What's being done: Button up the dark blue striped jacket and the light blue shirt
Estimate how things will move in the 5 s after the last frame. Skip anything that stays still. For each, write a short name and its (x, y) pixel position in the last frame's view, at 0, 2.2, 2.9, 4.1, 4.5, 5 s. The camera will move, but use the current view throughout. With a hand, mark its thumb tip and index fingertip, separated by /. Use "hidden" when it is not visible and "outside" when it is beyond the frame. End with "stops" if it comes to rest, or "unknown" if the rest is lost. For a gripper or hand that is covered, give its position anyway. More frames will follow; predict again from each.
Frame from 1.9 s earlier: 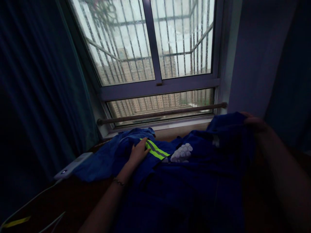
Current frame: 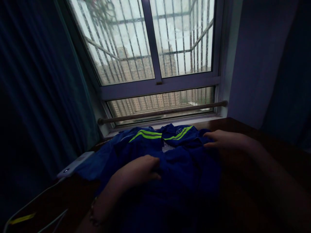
dark blue jacket with neon stripes: (168, 172) (175, 198) (177, 176) (175, 179) stops
left hand: (158, 179)/(159, 171) outside/(144, 232) (169, 148)/(168, 145) (166, 149)/(166, 147) stops
right hand: (206, 146)/(204, 140) (228, 208)/(213, 191) (174, 154)/(177, 151) (180, 148)/(181, 150) (179, 147)/(183, 150) (179, 161)/(182, 158)

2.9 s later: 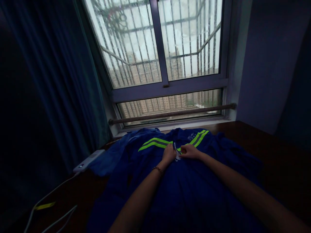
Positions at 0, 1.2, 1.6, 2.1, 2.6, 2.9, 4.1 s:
right hand: (180, 156)/(183, 153) (185, 149)/(186, 152) (185, 149)/(189, 152) (185, 162)/(187, 160) (180, 143)/(178, 146) (176, 146)/(173, 142) (176, 151)/(172, 148)

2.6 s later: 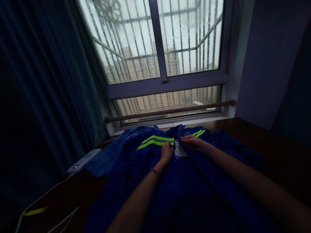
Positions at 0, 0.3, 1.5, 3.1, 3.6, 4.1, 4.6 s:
right hand: (181, 141)/(179, 143) (177, 143)/(174, 140) (177, 148)/(173, 146) (179, 146)/(175, 142) stops

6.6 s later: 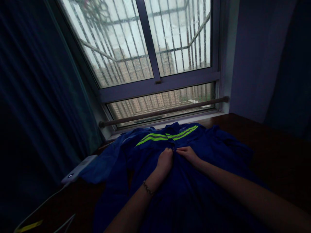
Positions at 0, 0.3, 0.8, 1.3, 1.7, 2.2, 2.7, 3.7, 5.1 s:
dark blue jacket with neon stripes: (178, 172) (178, 172) (178, 172) (178, 172) (177, 172) (177, 172) (177, 172) (177, 172) (180, 164)
left hand: (171, 153)/(172, 155) (171, 154)/(170, 154) (172, 156)/(170, 157) (174, 153)/(171, 150) (173, 159)/(171, 155) (173, 152)/(173, 154) (173, 155)/(171, 152) (174, 157)/(173, 152) (180, 144)/(179, 139)
right hand: (177, 151)/(174, 152) (177, 153)/(172, 153) (177, 153)/(173, 153) (178, 154)/(173, 153) (178, 160)/(171, 158) (178, 158)/(174, 156) (179, 155)/(174, 154) (181, 156)/(175, 157) (184, 157)/(185, 153)

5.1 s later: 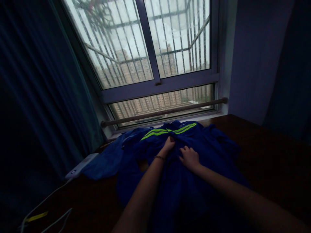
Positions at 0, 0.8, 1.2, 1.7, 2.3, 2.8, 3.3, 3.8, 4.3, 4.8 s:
left hand: (177, 143)/(176, 139) (178, 170)/(180, 169) (175, 170)/(173, 167) (176, 165)/(173, 165) (171, 161)/(170, 159) (173, 162)/(172, 161) (171, 162)/(169, 160) (173, 162)/(170, 161) (173, 160)/(171, 161) (170, 162)/(168, 158)
right hand: (180, 156)/(181, 152) (181, 148)/(181, 150) (178, 160)/(181, 158) (175, 162)/(182, 162) (176, 156)/(178, 162) (177, 156)/(179, 161) (175, 156)/(177, 161) (174, 159)/(175, 158) (174, 163)/(175, 162) (174, 164)/(173, 160)

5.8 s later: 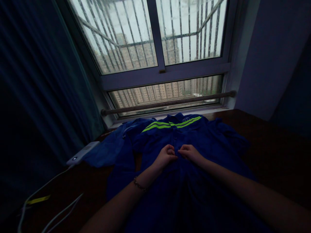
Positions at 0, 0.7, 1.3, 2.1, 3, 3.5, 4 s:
dark blue jacket with neon stripes: (178, 159) (181, 157) (182, 149) (189, 158) stops
left hand: (178, 158)/(174, 150) (178, 152)/(177, 147) (180, 139)/(181, 140) (185, 179)/(187, 165) (205, 212)/(200, 178) (198, 185)/(200, 176) (199, 182)/(195, 179)
right hand: (178, 151)/(181, 153) (188, 143)/(189, 136) (185, 142)/(184, 139) (230, 196)/(219, 180) (240, 158)/(242, 164) (236, 189)/(223, 174) outside/(249, 223)

